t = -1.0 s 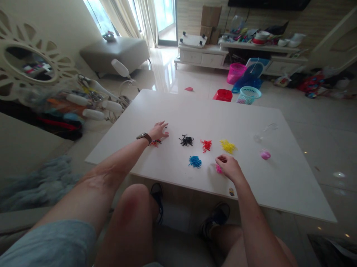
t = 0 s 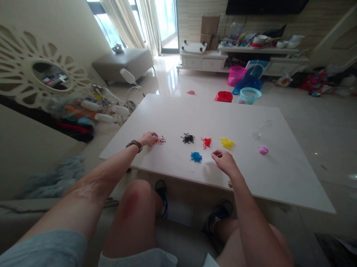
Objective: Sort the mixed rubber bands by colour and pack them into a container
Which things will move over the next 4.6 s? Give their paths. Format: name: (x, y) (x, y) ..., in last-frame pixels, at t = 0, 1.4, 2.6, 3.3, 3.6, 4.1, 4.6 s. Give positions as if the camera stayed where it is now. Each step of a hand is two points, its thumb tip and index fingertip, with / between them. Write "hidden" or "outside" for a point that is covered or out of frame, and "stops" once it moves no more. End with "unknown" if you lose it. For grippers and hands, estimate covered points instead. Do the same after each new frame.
yellow rubber band: hidden hidden (201, 145) (227, 144) (229, 146) hidden hidden
left hand: (156, 137)/(158, 138) (155, 143)/(153, 141) (205, 146)/(199, 144) (210, 148)/(211, 147) (208, 149)/(208, 147) (200, 141)/(198, 139) (187, 134)/(184, 131)
right hand: (212, 155)/(211, 157) (208, 164)/(206, 165) (213, 144)/(211, 144) (226, 141)/(230, 142) (228, 146)/(231, 144) (205, 152)/(203, 150) unknown

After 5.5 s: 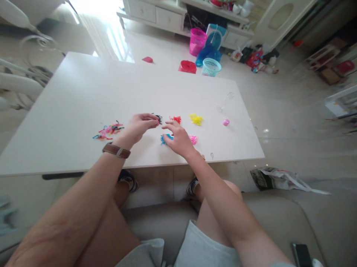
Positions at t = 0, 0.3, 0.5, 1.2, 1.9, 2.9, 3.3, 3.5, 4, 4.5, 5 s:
left hand: (161, 123)/(158, 120) (169, 128)/(167, 127) (169, 128)/(168, 127) (167, 130)/(168, 128) (165, 130)/(167, 128) (103, 133)/(103, 129) (104, 141)/(103, 138) (106, 139)/(102, 138) (104, 133)/(103, 135) (108, 131)/(106, 133) (154, 128)/(156, 132)
right hand: (165, 135)/(160, 130) (170, 137)/(165, 135) (169, 136)/(165, 134) (170, 135)/(164, 134) (194, 127)/(193, 131) (197, 132)/(197, 135) (197, 133)/(197, 135) (197, 133)/(196, 135) (195, 133)/(195, 135) (194, 133)/(193, 136) (174, 134)/(174, 137)

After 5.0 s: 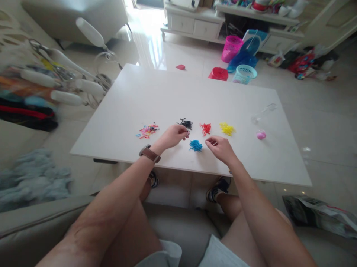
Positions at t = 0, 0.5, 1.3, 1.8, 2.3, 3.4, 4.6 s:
pink rubber band: hidden (203, 137) (209, 136) (226, 147) hidden hidden hidden
black rubber band: (189, 133) (202, 136) (202, 133) (200, 133) (200, 133) (203, 138) (185, 125)
left hand: (188, 134)/(188, 137) (201, 138)/(202, 142) (203, 133)/(201, 136) (201, 134)/(200, 137) (200, 134)/(200, 137) (205, 142)/(204, 140) (185, 127)/(184, 125)
right hand: (206, 142)/(204, 145) (203, 138)/(202, 139) (210, 137)/(208, 139) (228, 147)/(228, 147) (216, 139)/(215, 138) (204, 140)/(204, 141) (207, 140)/(206, 141)

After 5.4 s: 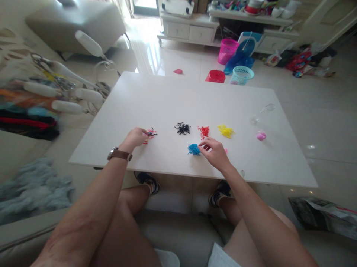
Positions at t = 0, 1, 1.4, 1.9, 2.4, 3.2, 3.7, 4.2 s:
blue rubber band: hidden hidden (152, 127) (168, 128) (194, 143) hidden hidden hidden
left hand: (151, 138)/(150, 138) (149, 132)/(149, 130) (151, 130)/(152, 129) (171, 128)/(168, 129) (196, 144)/(194, 144) (192, 143)/(191, 144) stops
right hand: (199, 146)/(199, 149) (196, 149)/(197, 152) (196, 149)/(196, 153) (195, 150)/(194, 153) (196, 146)/(194, 145) (200, 147)/(198, 146) (195, 149)/(192, 148) (199, 146)/(195, 145)

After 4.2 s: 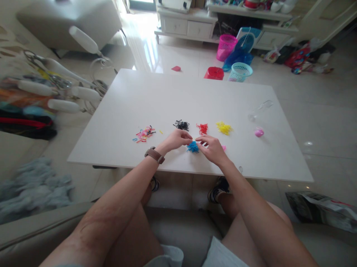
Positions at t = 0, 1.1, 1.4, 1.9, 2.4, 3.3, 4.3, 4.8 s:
yellow rubber band: (161, 133) (161, 133) (161, 133) (161, 133) (161, 133) (161, 133) (161, 131) (198, 132)
left hand: (192, 142)/(192, 141) (173, 144)/(168, 137) (171, 141)/(165, 137) (166, 139)/(160, 137) (153, 130)/(153, 132) (160, 138)/(160, 136) (165, 137)/(164, 134) (194, 137)/(196, 134)
right hand: (198, 143)/(194, 142) (214, 138)/(215, 132) (213, 138)/(214, 133) (212, 139)/(212, 135) (212, 139)/(212, 136) (209, 141)/(208, 138) (207, 141)/(206, 139) (200, 140)/(197, 135)

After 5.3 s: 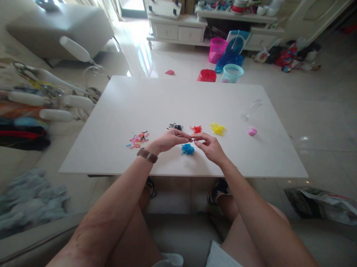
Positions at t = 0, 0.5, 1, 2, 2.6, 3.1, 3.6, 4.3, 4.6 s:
yellow rubber band: (192, 137) (193, 138) (202, 132) (218, 130) hidden hidden hidden hidden hidden
left hand: (191, 142)/(193, 140) (191, 142)/(192, 140) (181, 133)/(179, 129) (162, 129)/(162, 127) (141, 142)/(138, 140) (143, 145)/(142, 142) (143, 141)/(141, 140) (140, 141)/(141, 139) (143, 141)/(142, 140)
right hand: (194, 141)/(191, 138) (195, 141)/(192, 138) (203, 135)/(200, 130) (217, 132)/(219, 127) (209, 134)/(209, 132) (206, 136)/(205, 134) (205, 136)/(204, 135) (203, 138)/(202, 137) (203, 137)/(202, 137)

